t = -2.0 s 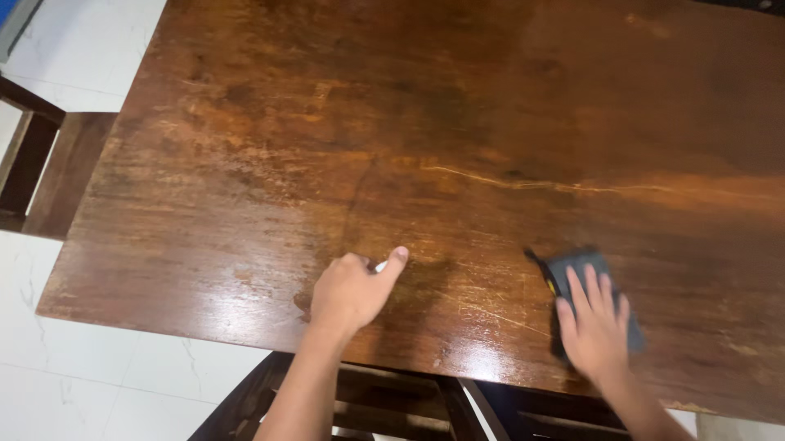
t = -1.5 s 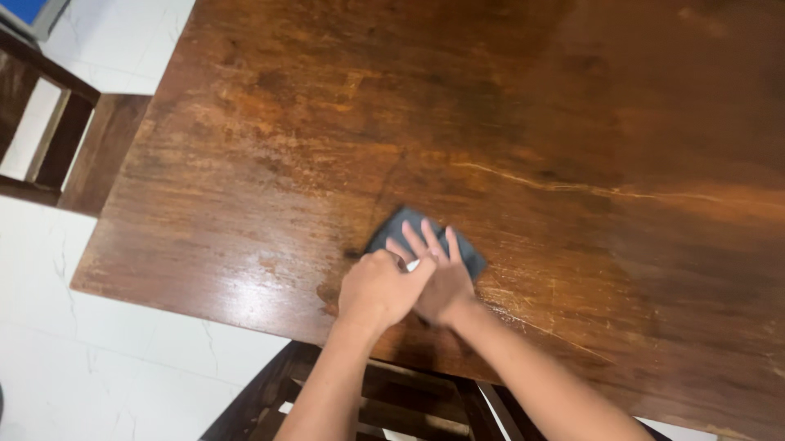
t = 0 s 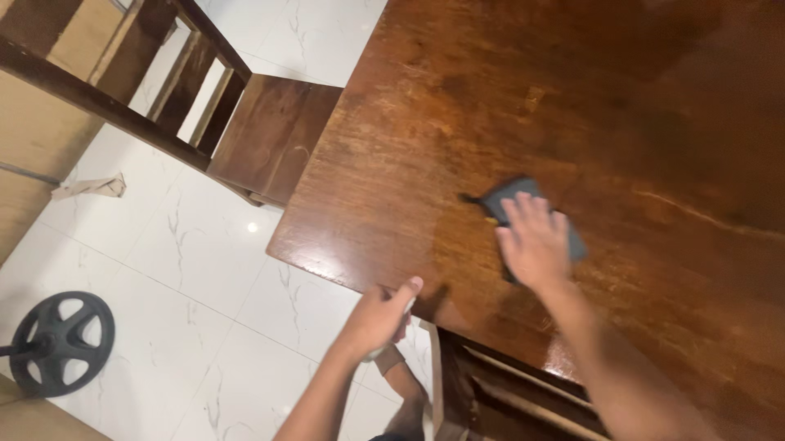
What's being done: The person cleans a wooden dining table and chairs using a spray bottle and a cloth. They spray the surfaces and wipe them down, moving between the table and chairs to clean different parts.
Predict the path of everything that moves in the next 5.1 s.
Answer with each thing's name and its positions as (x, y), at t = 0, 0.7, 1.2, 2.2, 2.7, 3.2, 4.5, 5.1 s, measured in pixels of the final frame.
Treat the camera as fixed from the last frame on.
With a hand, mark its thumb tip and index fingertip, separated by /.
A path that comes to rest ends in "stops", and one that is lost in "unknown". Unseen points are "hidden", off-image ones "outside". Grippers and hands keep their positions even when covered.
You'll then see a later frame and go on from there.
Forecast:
gray and yellow cloth: (530, 220) (580, 287) (505, 290) (375, 160) (443, 261) (750, 368) outside outside
small spray bottle: (383, 339) (394, 360) (329, 319) (208, 295) (270, 309) hidden outside outside
left hand: (417, 277)/(405, 322) (422, 293)/(417, 335) (332, 257)/(340, 295) (224, 235)/(227, 278) (302, 252)/(291, 293) (514, 293)/(457, 327) outside outside
right hand: (501, 232)/(509, 201) (549, 294)/(563, 262) (481, 321)/(479, 282) (353, 170)/(360, 142) (435, 285)/(431, 257) outside/(769, 344) outside outside

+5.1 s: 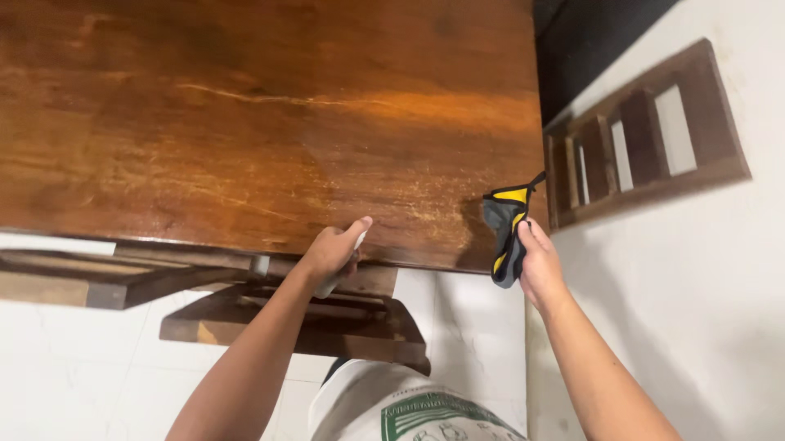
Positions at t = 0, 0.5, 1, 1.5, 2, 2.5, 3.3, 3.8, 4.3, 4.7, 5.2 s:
gray and yellow cloth: (508, 230) (450, 219) (426, 199) (430, 192) (407, 190) (389, 216) (213, 252) (324, 285) (165, 231) (202, 241) (323, 272)
small spray bottle: (339, 269) (360, 279) (383, 269) (369, 281) (388, 283) (414, 294) (394, 319) (385, 316) (354, 309) (359, 313) (372, 307)
left hand: (367, 218)/(362, 250) (364, 223)/(372, 258) (356, 223)/(380, 252) (318, 246)/(350, 256) (337, 253)/(368, 262) (358, 276)/(395, 280) (343, 315)/(377, 307) (334, 315)/(369, 305) (308, 304)/(344, 299) (308, 309)/(344, 301) (323, 305)/(357, 295)
right hand: (524, 224)/(508, 215) (456, 215)/(455, 199) (423, 227)/(409, 200) (431, 220)/(414, 193) (412, 217)/(390, 194) (407, 239)/(379, 229) (223, 281)/(188, 268) (349, 303)/(318, 305) (171, 262)/(136, 246) (214, 267)/(180, 251) (347, 295)/(314, 294)

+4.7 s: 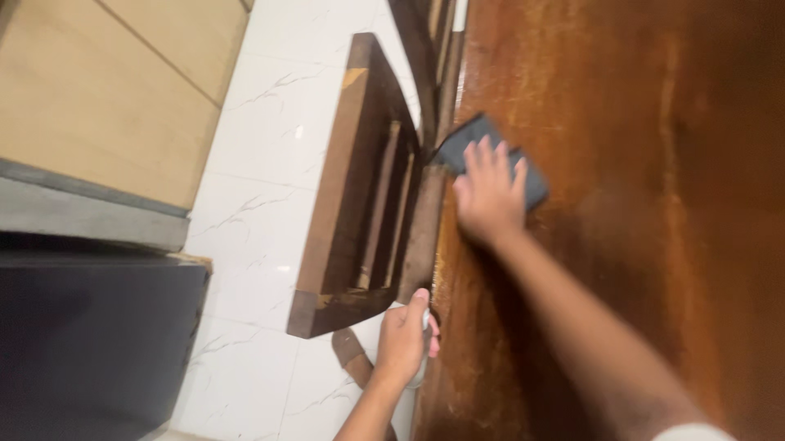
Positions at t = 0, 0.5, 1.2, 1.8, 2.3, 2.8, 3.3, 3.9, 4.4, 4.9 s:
gray and yellow cloth: (488, 162) (468, 302) (491, 135) (468, 231) (550, 369) (673, 409) (679, 409) (611, 406) (550, 192) (573, 227)
small spray bottle: (421, 355) (429, 372) (428, 353) (425, 373) (480, 422) (545, 427) (554, 394) (539, 379) (488, 323) (488, 363)
left hand: (421, 291)/(435, 333) (427, 307)/(444, 350) (429, 286)/(441, 330) (423, 305)/(441, 351) (497, 337)/(496, 391) (598, 348)/(577, 400) (599, 322)/(589, 363) (578, 298)/(567, 350) (488, 290)/(496, 316) (486, 333)/(497, 354)
right hand: (460, 180)/(473, 145) (443, 336)/(440, 295) (456, 152)/(465, 117) (432, 254)/(438, 219) (516, 399)/(523, 355) (631, 407)/(658, 377) (637, 410)/(664, 379) (568, 428)/(579, 384) (514, 208)/(525, 173) (535, 240)/(551, 203)

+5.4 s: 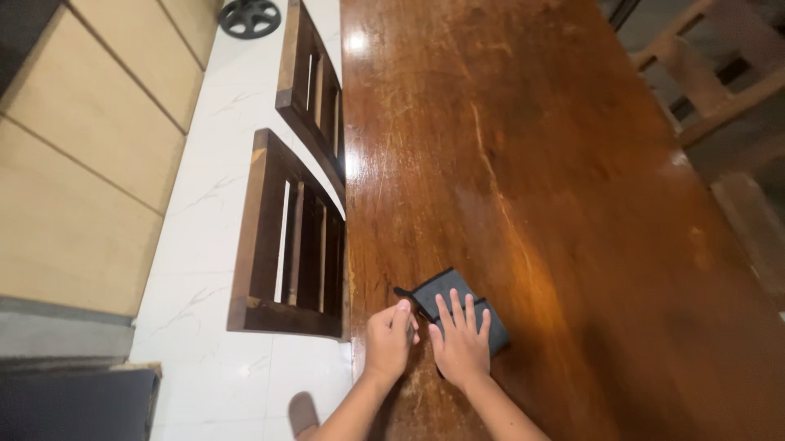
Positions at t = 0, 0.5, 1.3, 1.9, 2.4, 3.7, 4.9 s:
gray and yellow cloth: (455, 311) (469, 305) (467, 303) (482, 304) (490, 297) (513, 187) (318, 219)
small spray bottle: (408, 333) hidden hidden (434, 211) (401, 204) (373, 191) (241, 234)
wooden chair with chipped top rail: (291, 243) (291, 243) (291, 243) (291, 243) (291, 243) (291, 243) (302, 202)
left hand: (404, 303)/(413, 331) (369, 283)/(364, 315) (406, 215)/(381, 243) (454, 212)/(425, 233) (447, 178)/(425, 199) (394, 155)/(387, 187) (250, 184)/(258, 220)
right hand: (432, 327)/(441, 296) (440, 304)/(462, 284) (440, 296)/(465, 284) (455, 295)/(479, 286) (464, 288)/(488, 279) (486, 177)/(510, 169) (317, 207)/(316, 212)

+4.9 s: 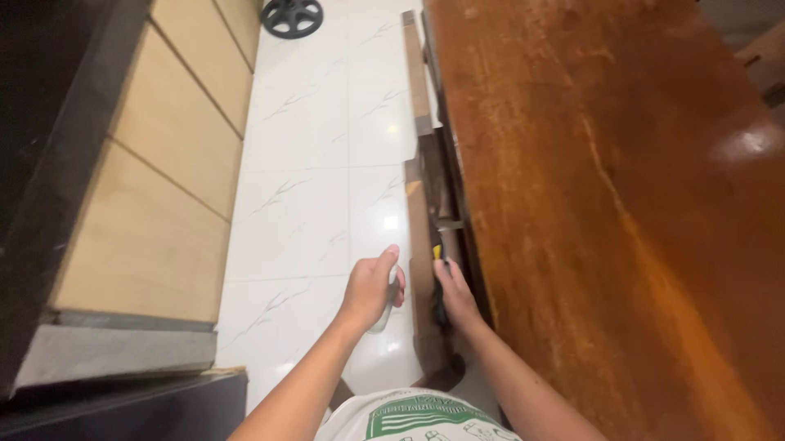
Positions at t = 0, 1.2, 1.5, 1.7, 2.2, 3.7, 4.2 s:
gray and yellow cloth: (439, 272) (257, 316) (252, 319) (258, 315) (298, 307) (329, 287) (294, 290)
small spray bottle: (385, 305) (153, 401) (146, 406) (151, 390) (169, 393) (177, 278) (182, 247)
wooden chair with chipped top rail: (429, 257) (227, 332) (203, 309) stops
left hand: (393, 249)/(400, 288) (155, 341)/(172, 378) (150, 343)/(168, 381) (146, 339)/(166, 377) (160, 335)/(181, 372) (175, 208)/(194, 245) (167, 179)/(193, 211)
right hand: (441, 261)/(432, 261) (232, 301)/(252, 303) (248, 300)/(245, 301) (265, 297)/(260, 295) (304, 286)/(297, 283) (339, 272)/(330, 265) (290, 294)/(304, 275)

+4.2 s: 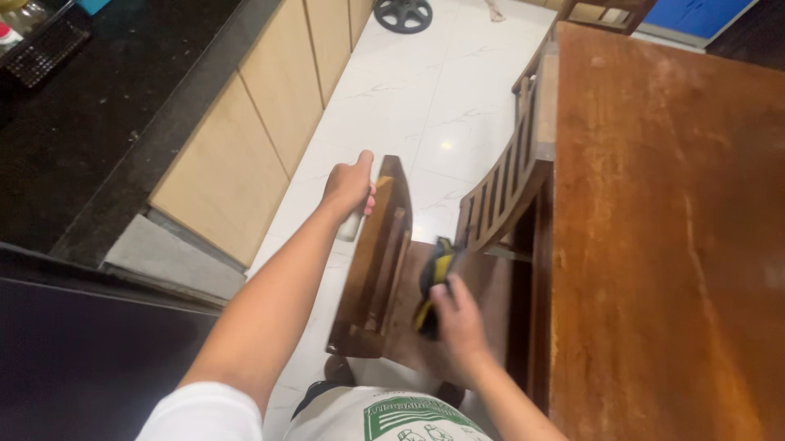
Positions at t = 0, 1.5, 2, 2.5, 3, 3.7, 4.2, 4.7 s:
gray and yellow cloth: (437, 287) (361, 273) (376, 265) (396, 219) (371, 250) (363, 263) (360, 210) (386, 165)
small spray bottle: (353, 217) (313, 288) (289, 288) (254, 290) (267, 297) (273, 304) (281, 300) (295, 281)
left hand: (368, 153)/(372, 187) (313, 233)/(340, 266) (296, 227)/(320, 264) (256, 226)/(289, 264) (274, 236)/(302, 273) (282, 242)/(308, 280) (286, 240)/(314, 276) (312, 226)/(327, 265)
right hand: (438, 290)/(444, 276) (343, 316)/(352, 274) (365, 299)/(374, 259) (391, 245)/(402, 211) (370, 285)/(380, 244) (364, 305)/(372, 257) (365, 233)/(370, 201) (393, 177)/(398, 156)

